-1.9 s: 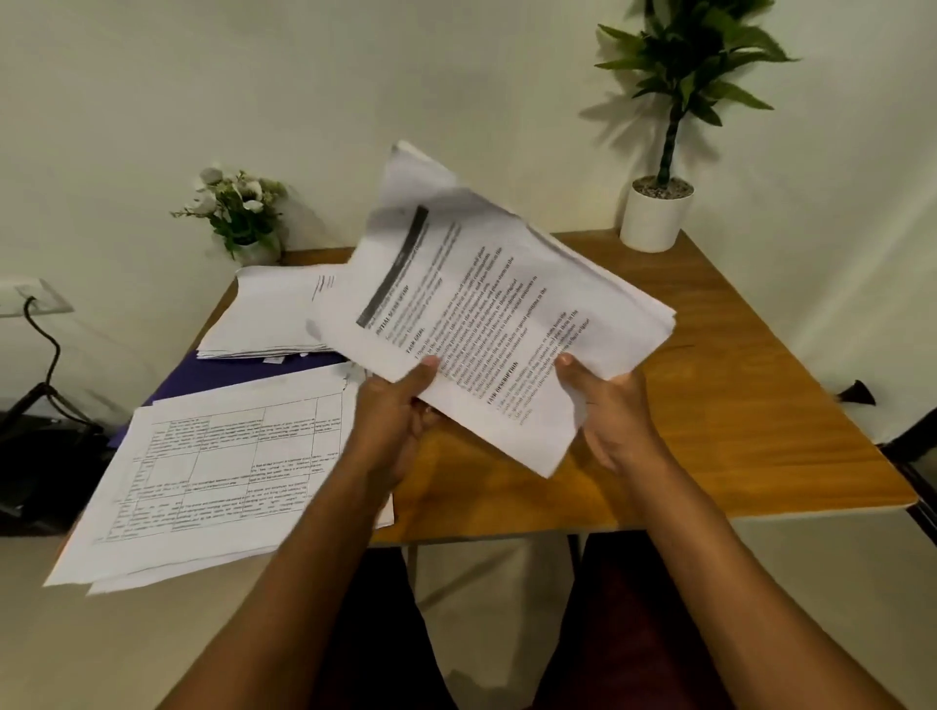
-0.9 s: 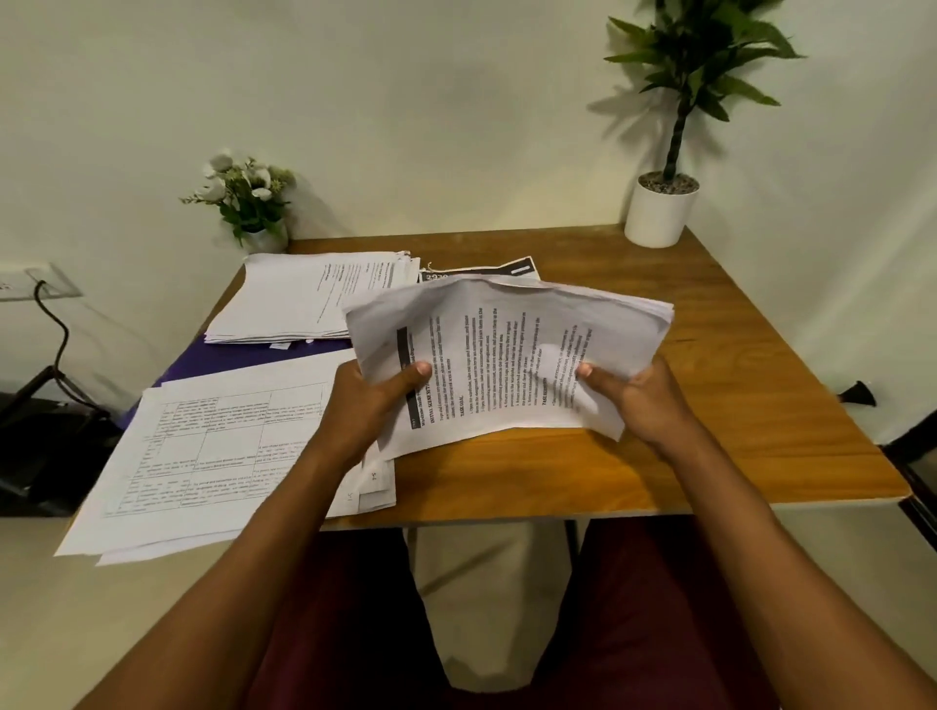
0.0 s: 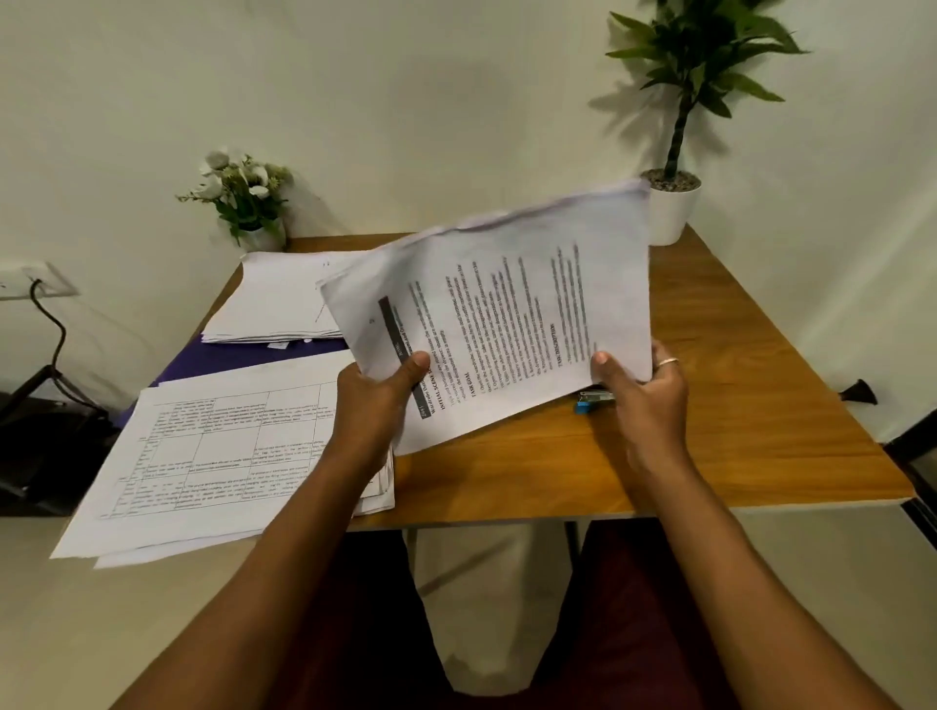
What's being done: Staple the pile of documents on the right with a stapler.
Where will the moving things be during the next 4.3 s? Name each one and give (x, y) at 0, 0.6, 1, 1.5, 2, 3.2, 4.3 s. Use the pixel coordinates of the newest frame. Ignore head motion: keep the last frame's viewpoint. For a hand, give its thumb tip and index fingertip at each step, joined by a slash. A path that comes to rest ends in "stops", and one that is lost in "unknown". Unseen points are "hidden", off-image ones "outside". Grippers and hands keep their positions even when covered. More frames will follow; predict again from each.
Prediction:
text document stack with dark header bar: (498, 319) (548, 299) (509, 295) (506, 299) (502, 302) (516, 348) (517, 354)
left hand: (425, 354)/(411, 340) (416, 354)/(411, 340) (455, 323)/(454, 309) (457, 354)/(448, 333) (454, 368)/(446, 349) (424, 336)/(421, 314) (429, 383)/(422, 364)
right hand: (597, 354)/(622, 334) (561, 338)/(568, 308) (556, 320)/(557, 302) (548, 346)/(550, 336) (543, 372)/(545, 361) (596, 358)/(606, 325) (591, 384)/(594, 373)

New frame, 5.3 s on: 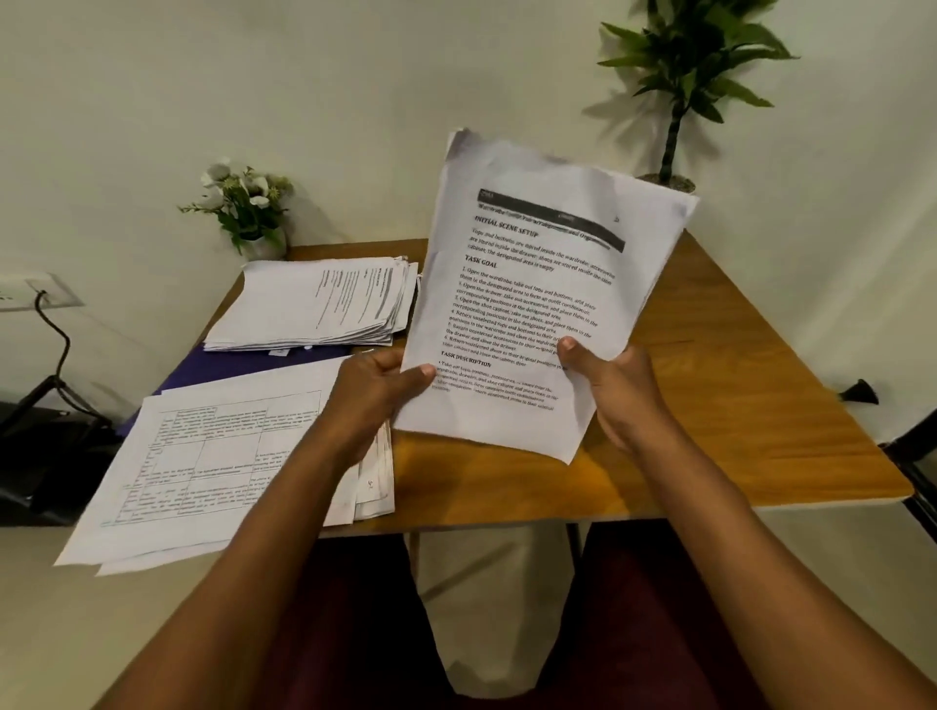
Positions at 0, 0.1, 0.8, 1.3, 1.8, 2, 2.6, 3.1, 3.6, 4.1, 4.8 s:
text document stack with dark header bar: (530, 296) (512, 306) (494, 321) (498, 327) (486, 409) (490, 419) (493, 421) (497, 434) stops
small blue and silver stapler: (639, 396) (639, 396) (639, 396) (639, 396) (639, 396) (597, 395) (563, 334) (482, 317) (478, 321) (473, 324) (478, 335)
left hand: (433, 365)/(436, 352) (443, 347)/(445, 333) (457, 366)/(447, 347) (460, 371)/(452, 354) (426, 353)/(428, 357) (429, 359)/(426, 369) (434, 365)/(425, 382) (433, 367)/(437, 373) (434, 365)/(438, 361) (432, 367)/(436, 370) (437, 366)/(443, 352)
right hand: (557, 342)/(562, 322) (546, 347)/(548, 335) (543, 358)/(548, 352) (546, 367)/(542, 355) (564, 375)/(575, 373) (587, 411)/(596, 373) (552, 351)/(555, 321) (478, 333)/(468, 295) (486, 337)/(460, 304) (476, 338)/(452, 311) (485, 347)/(456, 326)

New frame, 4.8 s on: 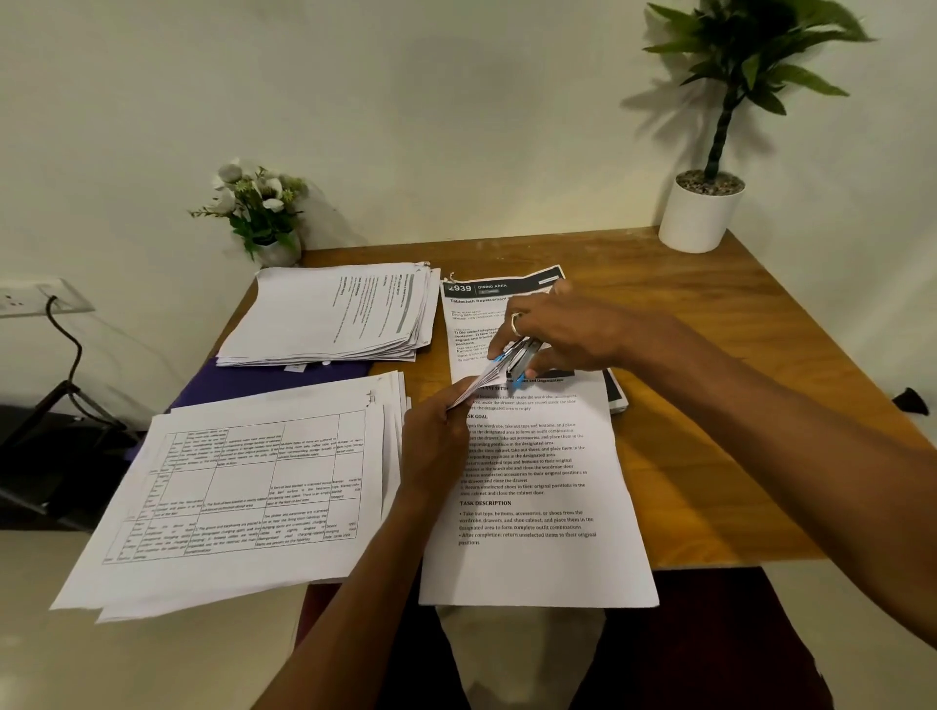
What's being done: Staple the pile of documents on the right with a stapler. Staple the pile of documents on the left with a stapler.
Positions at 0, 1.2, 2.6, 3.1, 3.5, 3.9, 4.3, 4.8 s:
text document stack with dark header bar: (533, 468) (535, 474) (531, 351) (534, 339) (525, 337) (538, 338) (535, 345) (535, 345)
document stack with printed tables: (237, 487) (237, 487) (237, 487) (237, 487) (237, 487) (237, 487) (237, 487) (259, 483)
small blue and silver stapler: (517, 360) (497, 357) (643, 356) (663, 372) stops
left hand: (467, 390)/(473, 373) (469, 388)/(471, 414) (474, 296)/(463, 296) (488, 338)/(461, 307) (479, 351)/(463, 337) (485, 357)/(463, 335) (438, 386)/(443, 348) (347, 457)/(339, 379)
right hand: (521, 370)/(488, 346) (502, 350)/(475, 330) (615, 370)/(610, 366) (584, 417)/(581, 387) (583, 411)/(581, 379) (586, 406)/(588, 380) (583, 406)/(589, 401) (452, 493)/(461, 475)

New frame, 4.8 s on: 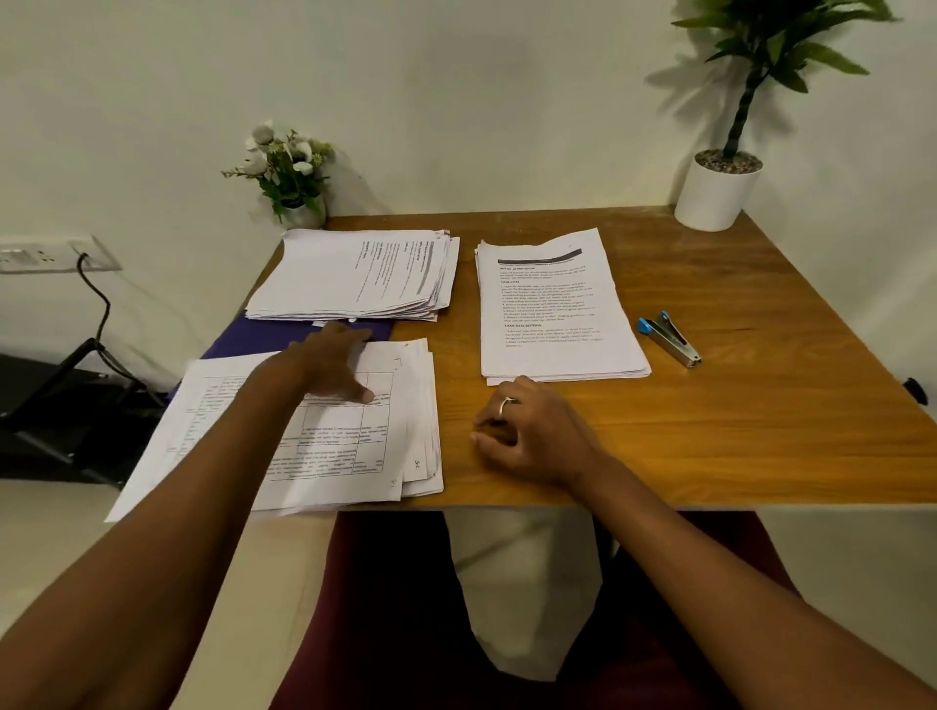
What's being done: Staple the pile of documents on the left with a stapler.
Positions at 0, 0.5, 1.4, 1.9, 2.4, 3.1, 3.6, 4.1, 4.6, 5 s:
document stack with printed tables: (290, 425) (302, 424) (513, 326) (554, 284) (551, 271) (519, 239) (551, 333) (554, 344) (549, 329) (529, 292)
left hand: (372, 405)/(364, 334) (375, 392)/(357, 347) (473, 233)/(461, 224) (505, 297)/(498, 277) (505, 331)/(498, 308) (536, 354)/(524, 328) (441, 308)/(438, 283) (462, 355)/(462, 333) (456, 368)/(447, 341) (463, 366)/(445, 344)
right hand: (472, 435)/(479, 422) (476, 429)/(482, 418) (557, 322)/(571, 290) (592, 318)/(600, 302) (596, 333)/(599, 319) (578, 336)/(595, 299) (632, 336)/(639, 307) (631, 363)/(643, 339) (617, 372)/(627, 347) (609, 364)/(610, 340)

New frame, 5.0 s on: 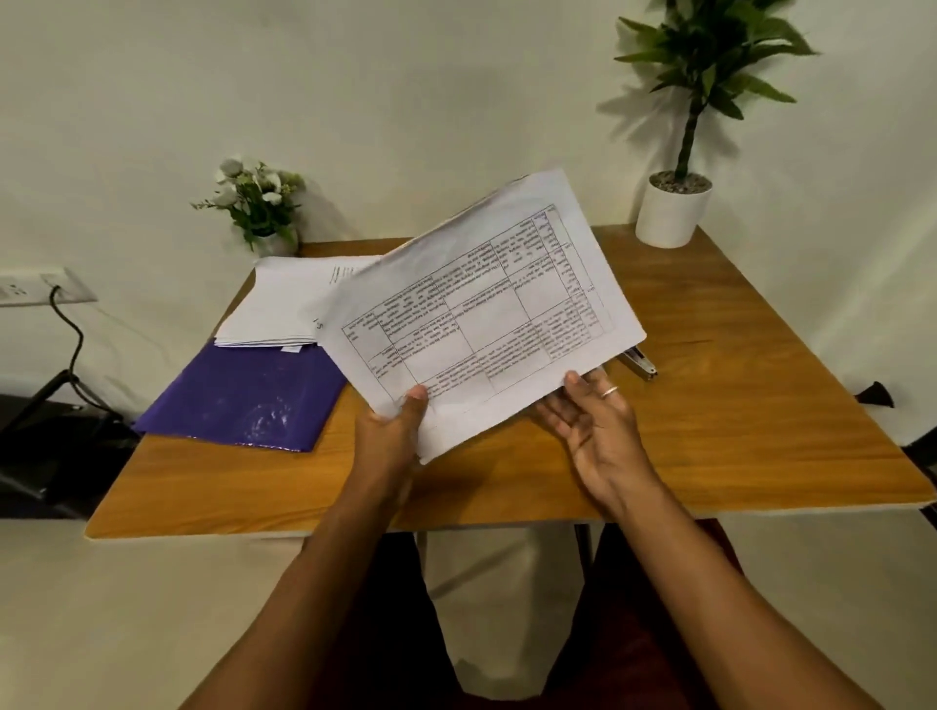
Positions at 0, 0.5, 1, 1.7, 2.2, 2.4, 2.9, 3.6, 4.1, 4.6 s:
document stack with printed tables: (480, 313) (552, 295) (501, 324) (494, 316) (472, 281) (509, 295) (501, 348) (495, 364) (490, 292) (546, 299)
left hand: (422, 387)/(405, 366) (429, 373)/(427, 353) (459, 380)/(453, 356) (454, 406)/(453, 386) (502, 391)/(492, 371) (409, 354)/(406, 340) (398, 353)/(400, 334) (414, 408)/(411, 383) (451, 394)/(433, 370) (424, 362)/(412, 330)
right hand: (562, 380)/(564, 357) (567, 344)/(576, 309) (544, 367)/(547, 344) (535, 398)/(544, 375) (526, 369)/(549, 331) (573, 358)/(585, 323) (583, 363)/(590, 335) (570, 394)/(576, 373) (552, 368)/(555, 337) (568, 350)/(578, 315)

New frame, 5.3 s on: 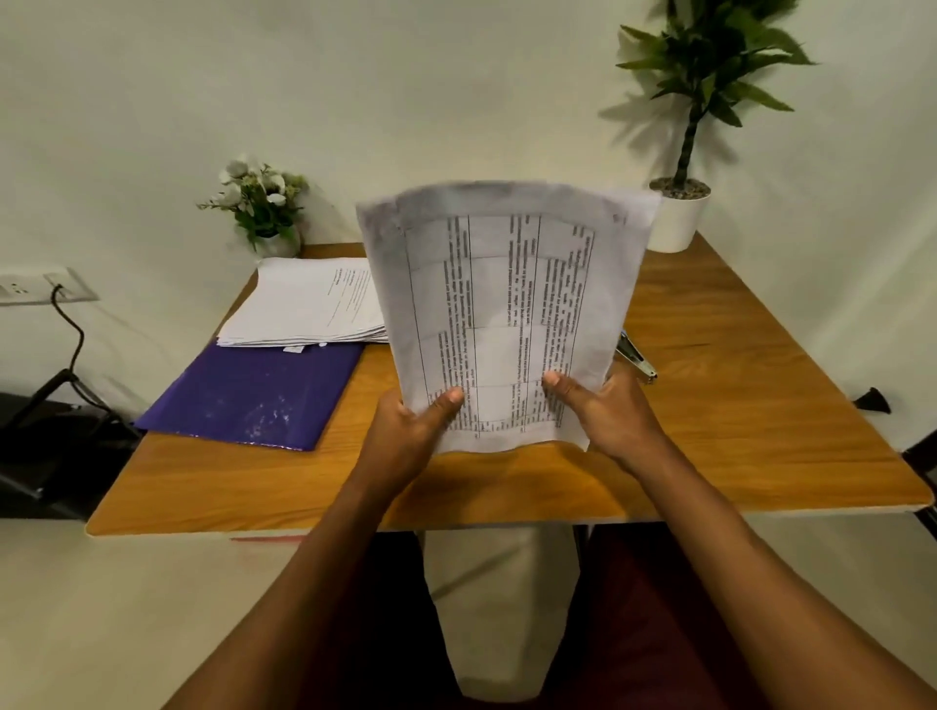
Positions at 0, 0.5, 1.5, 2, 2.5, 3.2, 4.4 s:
document stack with printed tables: (502, 315) (495, 313) (506, 339) (503, 370) (495, 377) (490, 348) (508, 318)
left hand: (458, 392)/(453, 368) (454, 402)/(447, 384) (407, 349)/(411, 339) (419, 390)/(412, 368) (415, 410)/(408, 382) (401, 372)/(401, 362) (466, 356)/(460, 339)
right hand: (546, 372)/(547, 349) (542, 398)/(545, 382) (587, 357)/(591, 330) (577, 382)/(582, 355) (573, 387)/(578, 370) (578, 365)/(586, 333) (559, 341)/(559, 327)

